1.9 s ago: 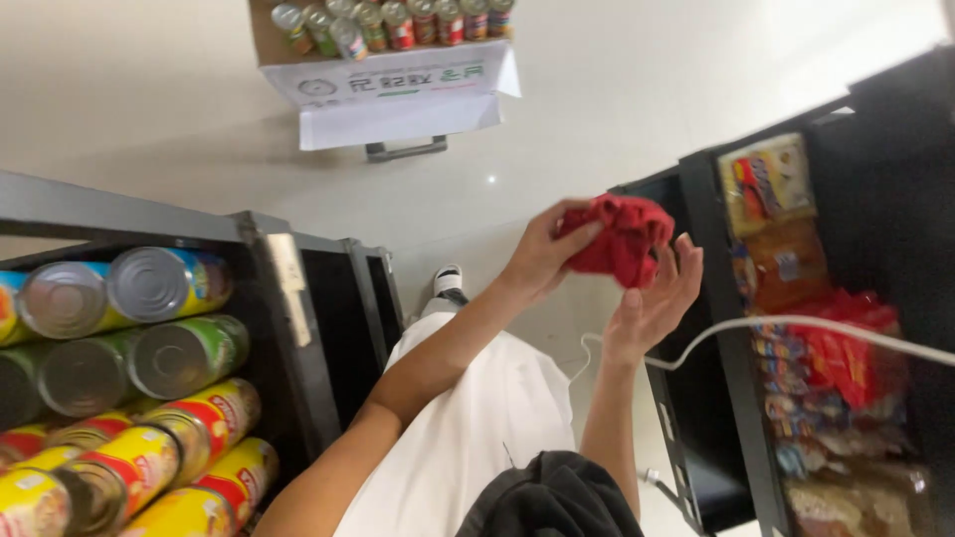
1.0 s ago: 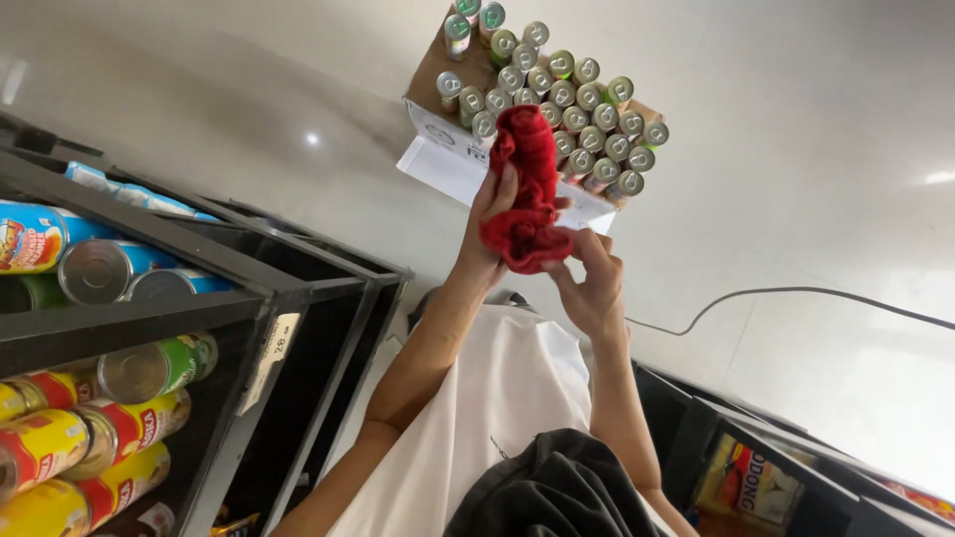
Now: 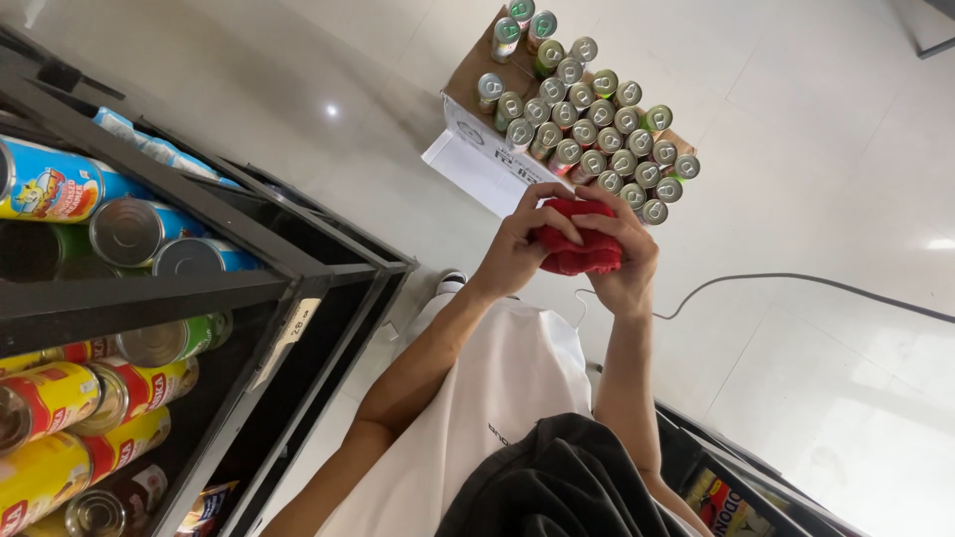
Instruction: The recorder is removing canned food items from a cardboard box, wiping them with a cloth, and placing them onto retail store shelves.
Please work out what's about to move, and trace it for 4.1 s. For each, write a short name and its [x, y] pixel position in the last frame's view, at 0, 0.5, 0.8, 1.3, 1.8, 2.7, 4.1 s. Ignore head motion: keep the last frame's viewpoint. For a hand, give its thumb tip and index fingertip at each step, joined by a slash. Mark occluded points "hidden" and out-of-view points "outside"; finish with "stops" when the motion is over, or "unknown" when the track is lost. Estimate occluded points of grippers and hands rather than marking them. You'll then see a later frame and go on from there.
red cloth: [577, 237] [564, 223] [560, 218] [604, 220] [614, 233] [625, 270] [590, 262]
green sardine can: [509, 110] [509, 110] [509, 110] [509, 110] [509, 110] [509, 110] [618, 199]
left hand: [558, 244]/[573, 242] [565, 216]/[576, 211] [564, 232]/[560, 190] [590, 255]/[587, 211] [569, 277]/[591, 231] [471, 216]/[492, 181] [554, 243]/[561, 253]
right hand: [566, 245]/[577, 216] [559, 236]/[563, 201] [578, 262]/[582, 195] [596, 210]/[642, 184] [605, 222]/[626, 196] [620, 263]/[637, 240] [569, 264]/[604, 230]

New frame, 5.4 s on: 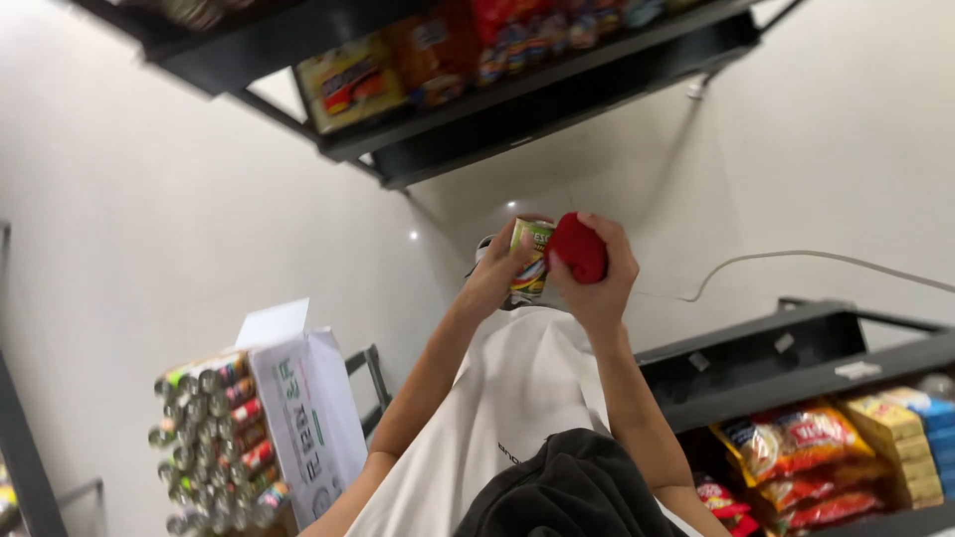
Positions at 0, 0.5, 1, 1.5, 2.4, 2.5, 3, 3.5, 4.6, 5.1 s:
red cloth: [577, 248] [769, 191] [774, 105] [772, 12] outside outside outside [769, 8] [482, 370] [418, 516]
green sardine can: [530, 258] [770, 178] [754, 53] outside outside outside outside outside hidden hidden
left hand: [527, 234]/[548, 222] [730, 233]/[751, 190] [698, 65]/[710, 70] outside outside outside outside [616, 43]/[612, 36] [458, 476]/[428, 480] outside
right hand: [558, 247]/[589, 212] [747, 201]/[768, 165] [743, 114]/[793, 71] [746, 25]/outside outside outside outside [749, 17]/outside [479, 382]/[450, 368] [424, 526]/[385, 523]

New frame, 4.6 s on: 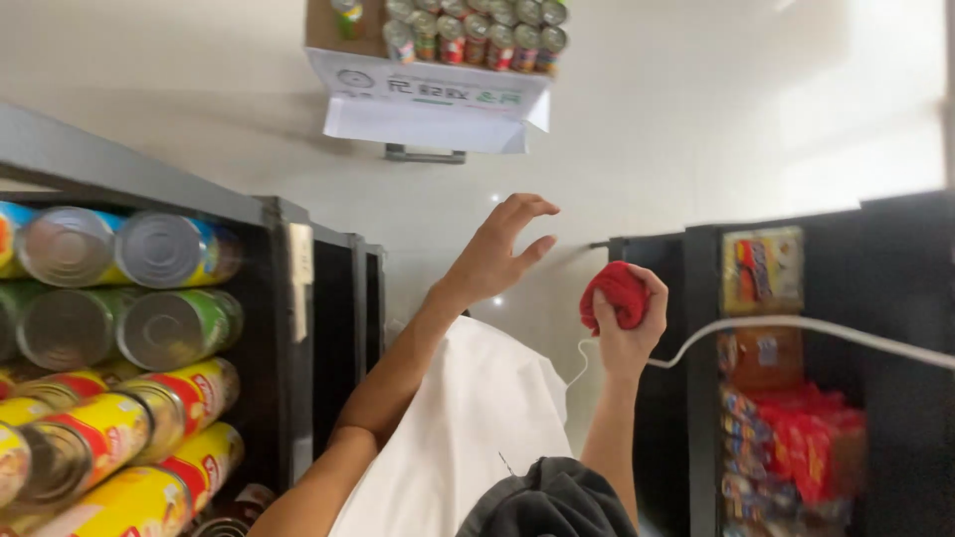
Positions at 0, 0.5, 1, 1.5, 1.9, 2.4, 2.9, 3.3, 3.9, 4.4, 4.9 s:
red cloth: [613, 297] [506, 188] [420, 107] [446, 58] [483, 54] [638, 150] [588, 416] outside outside outside outside
green and orange tuna can: [348, 15] [348, 15] [348, 15] [315, 78] outside [590, 127] [616, 380] outside outside outside outside
left hand: [555, 242]/[555, 212] [414, 172]/[410, 145] [345, 105]/[329, 84] [336, 105]/[306, 69] outside [607, 128]/[612, 142] [629, 377]/[619, 379] outside outside outside outside
right hand: [598, 290]/[632, 270] [489, 189]/[516, 155] [403, 116]/[421, 78] [429, 65]/[453, 33] [467, 64]/[496, 29] [617, 147]/[665, 133] [579, 399]/[623, 427] outside outside outside outside

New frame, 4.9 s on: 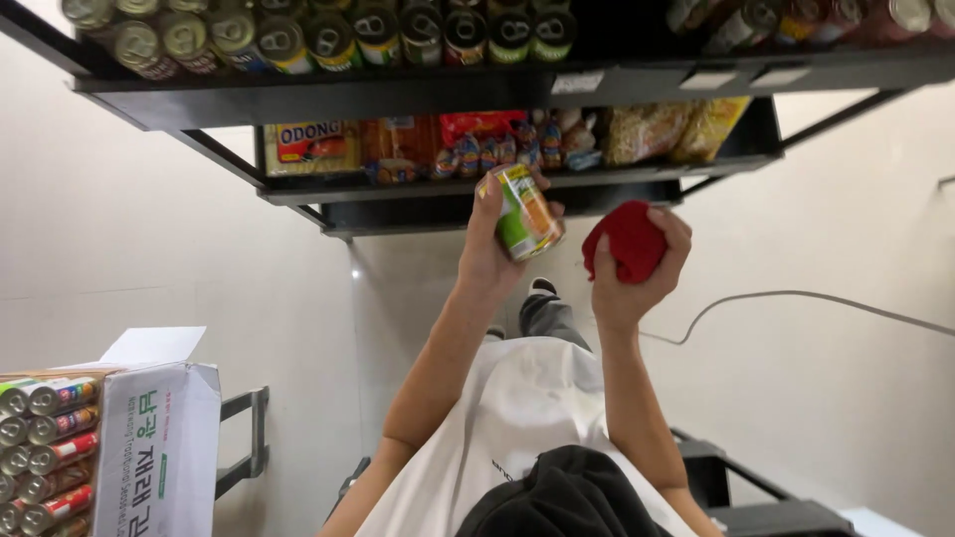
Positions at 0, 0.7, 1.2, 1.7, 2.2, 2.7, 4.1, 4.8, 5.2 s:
red cloth: [625, 243] [670, 130] [679, 90] [602, 112] [298, 326] outside outside [46, 505] [126, 457]
green and orange tuna can: [524, 212] [605, 49] outside outside hidden hidden hidden hidden hidden
lime green can: hidden hidden hidden hidden hidden hidden outside [119, 480] [204, 412]
left hand: [485, 184]/[521, 171] [634, 42]/outside outside [515, 39]/[506, 15] [261, 421]/[246, 415] outside outside outside/[3, 528] [96, 438]/[148, 407]
right hand: [604, 238]/[653, 217] [651, 127]/[698, 92] [657, 86]/[706, 43] [584, 117]/[618, 68] [292, 335]/[268, 302] outside outside [48, 520]/[20, 495] [127, 455]/[100, 438]

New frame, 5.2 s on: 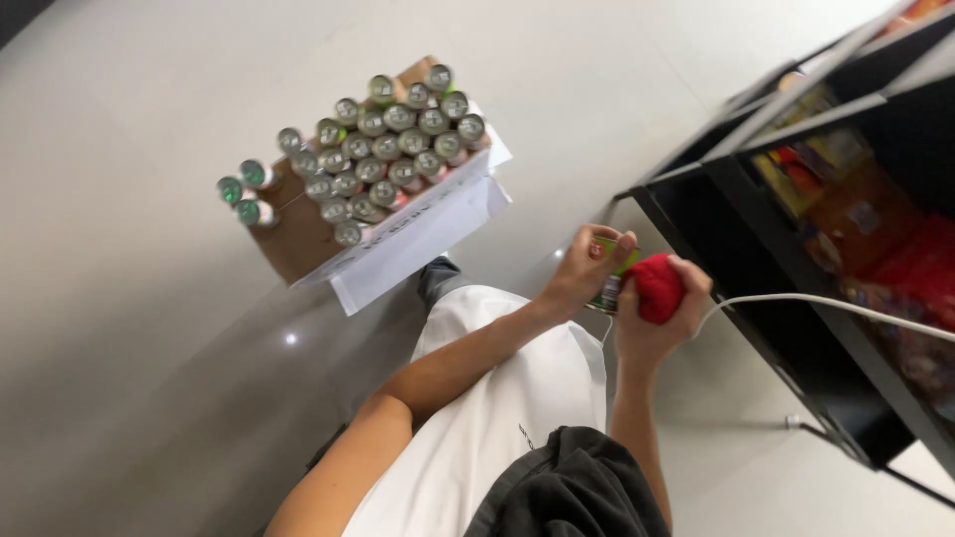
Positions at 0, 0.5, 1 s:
red cloth: [654, 288] [732, 473] outside
lime green can: [612, 274] [718, 418] outside
left hand: [626, 241]/[615, 238] [754, 415]/[730, 406] outside
right hand: [637, 280]/[675, 263] [719, 460]/[770, 471] outside

